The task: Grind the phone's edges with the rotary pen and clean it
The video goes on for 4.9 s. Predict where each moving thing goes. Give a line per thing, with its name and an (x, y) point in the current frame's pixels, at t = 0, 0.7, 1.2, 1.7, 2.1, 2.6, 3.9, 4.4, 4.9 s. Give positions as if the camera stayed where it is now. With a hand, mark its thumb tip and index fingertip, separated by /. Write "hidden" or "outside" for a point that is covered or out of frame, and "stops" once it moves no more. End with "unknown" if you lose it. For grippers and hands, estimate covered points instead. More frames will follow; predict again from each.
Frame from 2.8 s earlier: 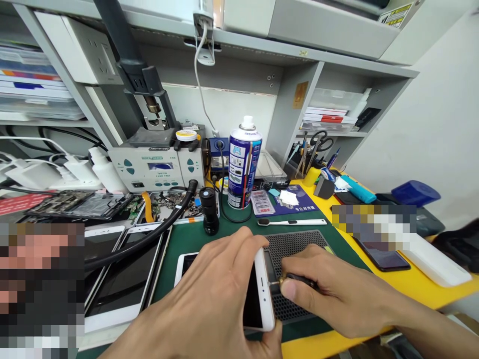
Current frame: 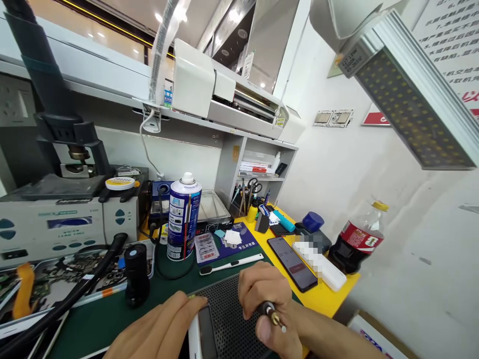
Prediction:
white smartphone: hidden hidden (176, 330) (165, 337) outside (145, 356) (200, 328) (204, 335) (204, 331)
gray rotary grinding pen: (269, 310) (268, 314) (239, 300) (242, 292) (255, 299) (266, 286) (247, 256) (250, 237) (270, 236)
right hand: (253, 343)/(260, 328) (249, 336)/(253, 318) (207, 342)/(204, 317) (208, 318)/(205, 319) (242, 259)/(219, 246) (240, 261)/(225, 244) (253, 255)/(235, 233) (242, 248)/(236, 235) (241, 232)/(235, 242)

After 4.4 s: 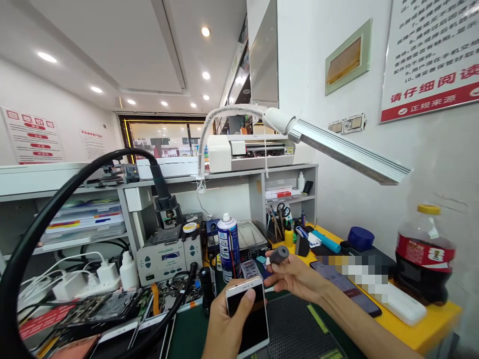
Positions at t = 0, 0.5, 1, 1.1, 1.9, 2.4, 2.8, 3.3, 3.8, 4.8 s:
white smartphone: (250, 321) (250, 320) (247, 319) (244, 319) (240, 310) (245, 318) (247, 320) stops
gray rotary grinding pen: (278, 256) (297, 255) (305, 270) (304, 272) (316, 313) (297, 333) (297, 335) (301, 345) (301, 346) (298, 341)
left hand: (255, 285)/(258, 283) (253, 284)/(257, 283) (249, 281)/(255, 286) (243, 280)/(250, 285) (249, 289)/(253, 302) (257, 300)/(261, 308) (258, 302)/(264, 308) (259, 306)/(265, 301) (259, 305)/(265, 299) (258, 309)/(262, 296)
right hand: (271, 266)/(268, 256) (270, 253)/(270, 263) (268, 257)/(269, 250) (264, 258)/(265, 250) (266, 286)/(265, 286) (270, 308)/(269, 309) (271, 312)/(267, 314) (269, 314)/(268, 333) (269, 312)/(269, 328) (274, 313)/(270, 330)

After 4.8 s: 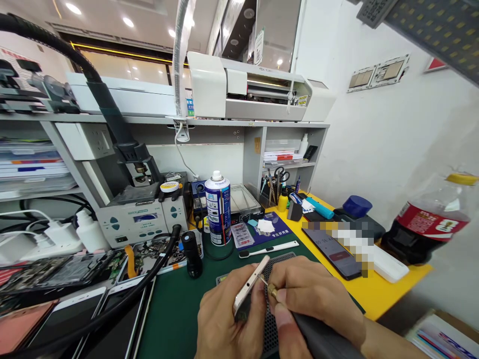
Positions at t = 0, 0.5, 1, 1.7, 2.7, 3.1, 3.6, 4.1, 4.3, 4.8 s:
gray rotary grinding pen: (320, 337) (319, 334) (319, 336) (317, 337) (315, 338) (309, 341) (310, 341) (306, 343) stops
right hand: (286, 300)/(274, 314) (279, 288)/(278, 314) (280, 288)/(276, 314) (284, 297)/(279, 316) (282, 295)/(284, 327) (279, 291)/(286, 327) (282, 291)/(287, 324) (284, 297)/(287, 325) (284, 292)/(289, 325) (282, 292)/(287, 327)

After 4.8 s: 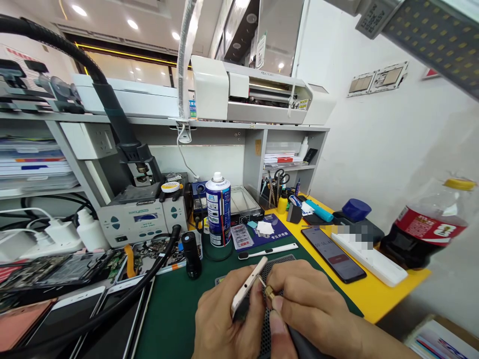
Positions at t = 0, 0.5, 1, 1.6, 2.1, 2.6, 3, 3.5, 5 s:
right hand: (281, 293)/(286, 328) (283, 297)/(288, 333) (279, 293)/(289, 334) (284, 298)/(292, 339) (283, 296)/(291, 335) (284, 296)/(284, 331) (281, 294)/(285, 333) (279, 294)/(290, 333) (280, 295)/(284, 333)

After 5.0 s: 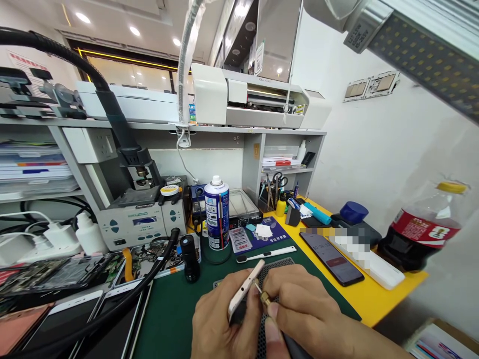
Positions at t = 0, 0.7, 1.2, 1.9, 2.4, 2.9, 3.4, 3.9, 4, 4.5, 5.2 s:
right hand: (275, 297)/(279, 334) (277, 300)/(282, 336) (279, 298)/(282, 336) (275, 297)/(276, 330) (279, 301)/(279, 333) (280, 302)/(276, 329) (279, 303)/(280, 335) (278, 298)/(283, 335) (278, 295)/(283, 331) (277, 297)/(291, 335) (275, 298)/(292, 340)

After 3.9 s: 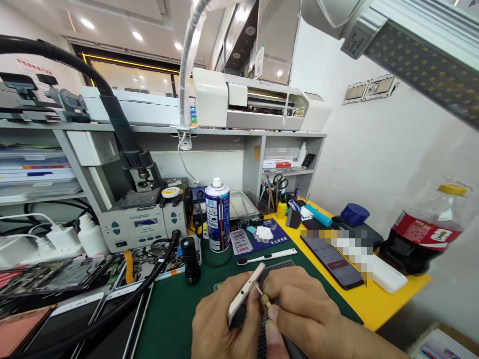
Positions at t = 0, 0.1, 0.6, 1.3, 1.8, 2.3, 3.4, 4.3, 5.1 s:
gray rotary grinding pen: (293, 350) (296, 349) (291, 350) (291, 351) (293, 349) (290, 351) (322, 328) (336, 279) (334, 276)
left hand: (253, 290)/(258, 278) (253, 289)/(257, 277) (252, 290)/(259, 279) (253, 291)/(258, 277) (253, 289)/(258, 279) (253, 289)/(257, 278) (253, 285)/(256, 276) (229, 253)/(244, 285) (238, 254)/(245, 281)
right hand: (279, 301)/(284, 338) (279, 298)/(284, 334) (278, 300)/(292, 338) (276, 300)/(293, 343) (277, 300)/(284, 341) (275, 306)/(294, 352) (284, 287)/(284, 291) (269, 244)/(273, 249) (267, 243)/(268, 248)

